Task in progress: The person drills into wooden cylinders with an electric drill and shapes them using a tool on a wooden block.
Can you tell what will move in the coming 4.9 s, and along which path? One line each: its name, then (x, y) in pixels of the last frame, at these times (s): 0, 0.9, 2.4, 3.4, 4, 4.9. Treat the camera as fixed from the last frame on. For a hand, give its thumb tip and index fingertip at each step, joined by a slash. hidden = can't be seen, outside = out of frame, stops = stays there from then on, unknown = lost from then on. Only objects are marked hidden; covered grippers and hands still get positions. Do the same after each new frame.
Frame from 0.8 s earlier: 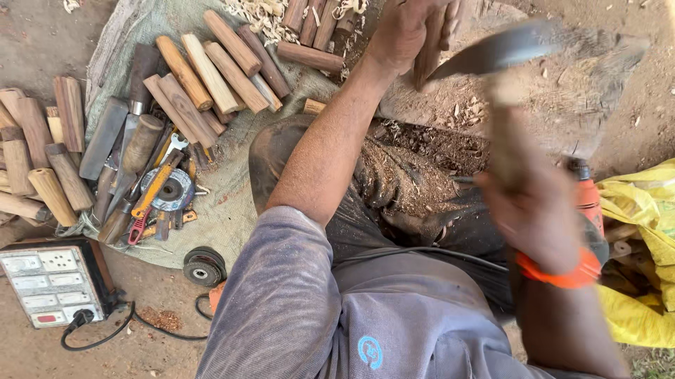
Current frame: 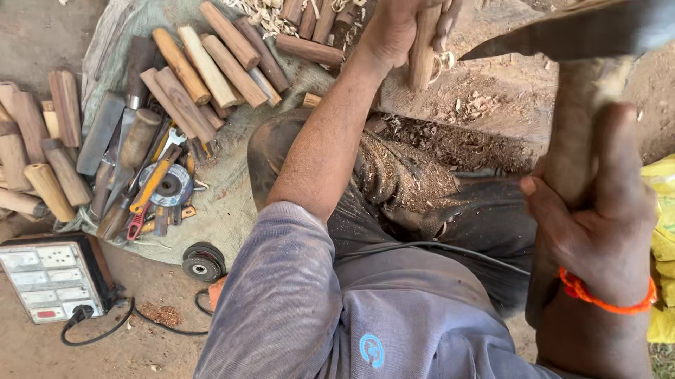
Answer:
wooden-handled adze: (582, 121) (550, 121) (475, 126) (520, 139) (525, 131) (520, 142)
brown wooden cylinder: (424, 47) (424, 48) (424, 48) (388, 56) (426, 147) (463, 169)
left hand: outside/(445, 13) outside/(450, 8) outside (384, 40)/(366, 22) (435, 218)/(422, 128) (500, 205)/(502, 150)
right hand: (524, 182)/(596, 111) (505, 180)/(565, 114) (471, 179)/(505, 113) (499, 179)/(542, 120) (506, 190)/(531, 137) (498, 198)/(529, 141)

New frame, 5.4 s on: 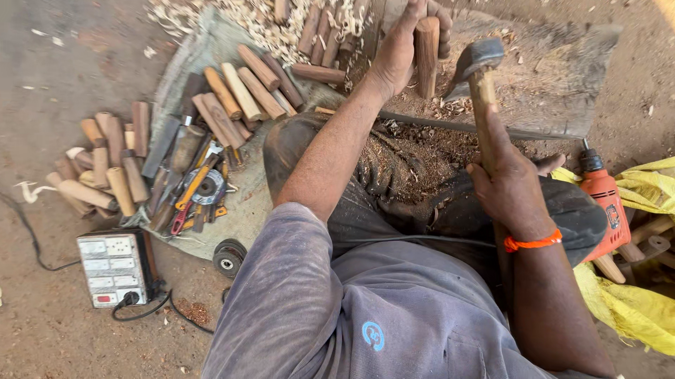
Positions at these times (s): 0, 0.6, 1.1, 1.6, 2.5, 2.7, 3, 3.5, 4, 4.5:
wooden-handled adze: (486, 116) (510, 93) (489, 98) (500, 94) (501, 89) (502, 105) (513, 98) (512, 106) (475, 112) (483, 112)
left hand: (415, 14)/(441, 27) (436, 23)/(441, 46) (439, 25)/(444, 42) (450, 30)/(452, 45) (443, 32)/(443, 48) (444, 32)/(445, 48) (451, 33)/(451, 42) (456, 28)/(455, 42) (461, 30)/(461, 38) (459, 29)/(462, 36)
right hand: (471, 169)/(495, 106) (481, 155)/(518, 79) (479, 158)/(511, 83) (483, 151)/(515, 76) (481, 150)/(515, 73) (476, 163)/(505, 96) (489, 160)/(527, 91) (488, 158)/(525, 95) (469, 164)/(492, 102) (471, 162)/(497, 99)

